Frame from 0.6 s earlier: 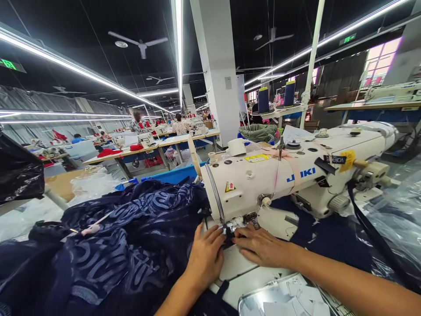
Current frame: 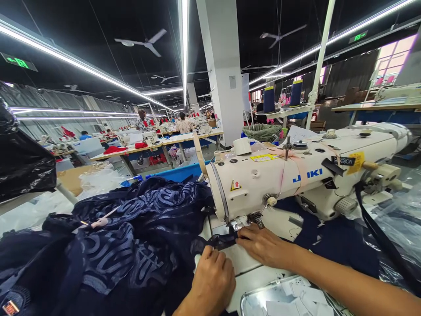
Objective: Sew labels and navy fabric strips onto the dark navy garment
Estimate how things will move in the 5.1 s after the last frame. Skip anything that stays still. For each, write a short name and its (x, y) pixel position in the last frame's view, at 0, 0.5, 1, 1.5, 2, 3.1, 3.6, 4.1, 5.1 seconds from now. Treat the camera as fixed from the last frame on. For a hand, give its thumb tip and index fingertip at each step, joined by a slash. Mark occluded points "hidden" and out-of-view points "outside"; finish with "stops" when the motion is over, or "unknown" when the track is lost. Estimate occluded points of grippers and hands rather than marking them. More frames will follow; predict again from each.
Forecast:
dark navy lace garment: (181, 263) (172, 262) (174, 260) (181, 248) (182, 246) (181, 239) (179, 236) (180, 238) (178, 234)
left hand: (227, 262)/(228, 268) (212, 257)/(222, 240) (211, 259)/(223, 247) (222, 254)/(237, 241) (215, 253)/(234, 238) (221, 234)/(227, 226) (221, 236)/(228, 227) (223, 235)/(229, 228) (223, 230)/(227, 228)
right hand: (247, 244)/(241, 247) (249, 245)/(239, 246) (250, 245)/(239, 247) (249, 243)/(239, 245) (244, 246)/(235, 240) (262, 246)/(249, 243) (260, 247)/(255, 251) (262, 251)/(253, 253) (252, 252)/(245, 253)

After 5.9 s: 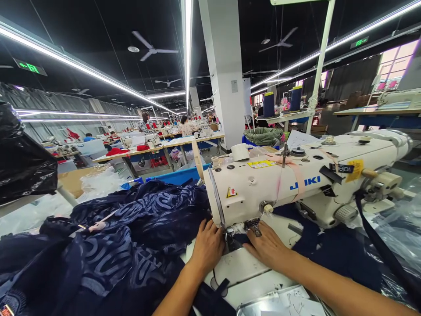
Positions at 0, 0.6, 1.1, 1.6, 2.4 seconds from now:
right hand: (247, 241)/(244, 232) (251, 233)/(248, 238) (246, 236)/(232, 232) (255, 244)/(239, 238) (249, 254)/(245, 254)

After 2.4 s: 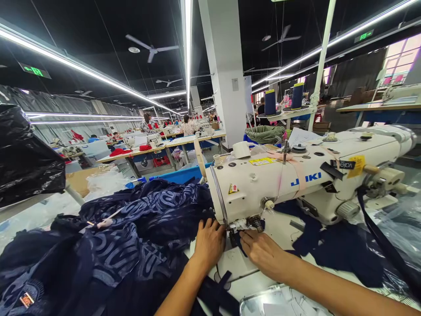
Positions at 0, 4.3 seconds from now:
dark navy lace garment: (179, 239) (152, 299)
left hand: (221, 234)/(227, 230) (202, 266)/(210, 267)
right hand: (252, 250)/(247, 249) (238, 288)/(237, 293)

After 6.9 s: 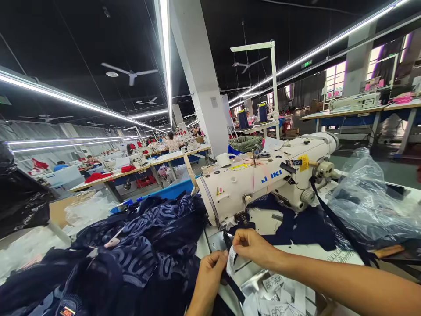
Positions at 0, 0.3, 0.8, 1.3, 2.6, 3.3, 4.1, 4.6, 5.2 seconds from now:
dark navy lace garment: (179, 285) (181, 291) (180, 290) (178, 280) (180, 289) (184, 290) (184, 286) (181, 284) (187, 281)
navy fabric strip: (242, 226) (242, 226) (242, 226) (242, 230) (230, 237) (230, 238) (231, 239) (234, 237) (229, 238)
left hand: (229, 250)/(231, 268) (235, 258)/(234, 266) (233, 256)/(232, 264) (229, 257)/(224, 267) (227, 262)/(227, 269) (230, 259)/(232, 263) (231, 257)/(232, 263) (227, 269)/(231, 273) (231, 255)/(240, 257)
right hand: (235, 251)/(236, 252) (236, 253)/(236, 252) (235, 252)/(233, 247) (252, 234)/(249, 232) (237, 251)/(232, 242) (239, 246)/(241, 253) (238, 247)/(237, 255) (246, 259)/(235, 258) (244, 241)/(231, 243)

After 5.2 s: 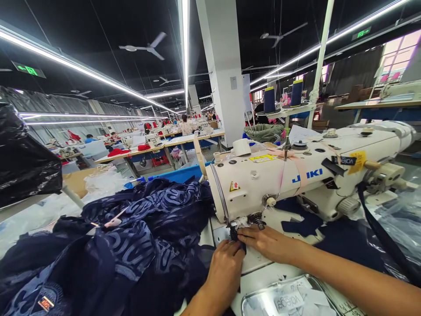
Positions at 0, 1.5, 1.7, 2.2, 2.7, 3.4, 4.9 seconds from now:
dark navy lace garment: (185, 272) (174, 256) (180, 258) (183, 261) (179, 253) (181, 250) (184, 247)
left hand: (236, 255)/(246, 259) (210, 240)/(220, 232) (228, 244)/(233, 242) (232, 243)/(233, 250) (222, 256)/(236, 246) (219, 250)/(233, 237) (221, 238)/(229, 229)
right hand: (253, 241)/(237, 240) (245, 254)/(237, 245) (246, 248)/(237, 245) (248, 246)/(238, 249) (249, 245)/(240, 246) (246, 246)/(235, 238) (257, 250)/(249, 250)

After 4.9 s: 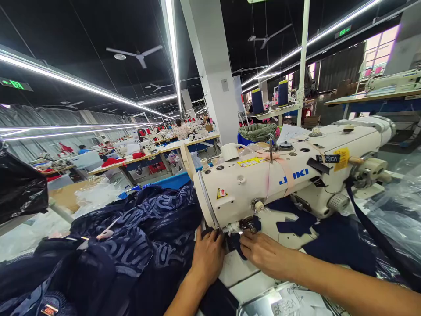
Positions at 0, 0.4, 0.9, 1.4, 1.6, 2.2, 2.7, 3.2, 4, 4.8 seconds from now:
dark navy lace garment: (179, 259) (180, 256) (179, 256) (171, 263) (174, 260) (177, 260) (177, 249) (176, 228) (169, 242) (156, 269)
white printed label: hidden hidden hidden hidden hidden hidden hidden hidden (197, 227) (190, 241)
navy fabric strip: (236, 243) (234, 243) (233, 242) (215, 235) (215, 236) hidden hidden hidden hidden hidden
navy fabric strip: hidden hidden hidden hidden hidden hidden hidden hidden (275, 233) (210, 239)
left hand: (217, 246)/(225, 235) (219, 243)/(224, 236) (219, 240)/(224, 238) (208, 239)/(208, 247) (209, 239)/(209, 248) (218, 244)/(224, 237) (213, 234)/(216, 229) (210, 228)/(207, 232) (202, 242)/(203, 239) (197, 252)/(202, 259)
right hand: (254, 255)/(246, 256) (251, 256)/(244, 255) (249, 248)/(242, 250) (246, 234)/(238, 237) (249, 235)/(241, 238) (251, 231)/(241, 234) (249, 227)/(243, 233) (252, 224)/(253, 228) (276, 221)/(275, 225) (222, 255)/(217, 259)

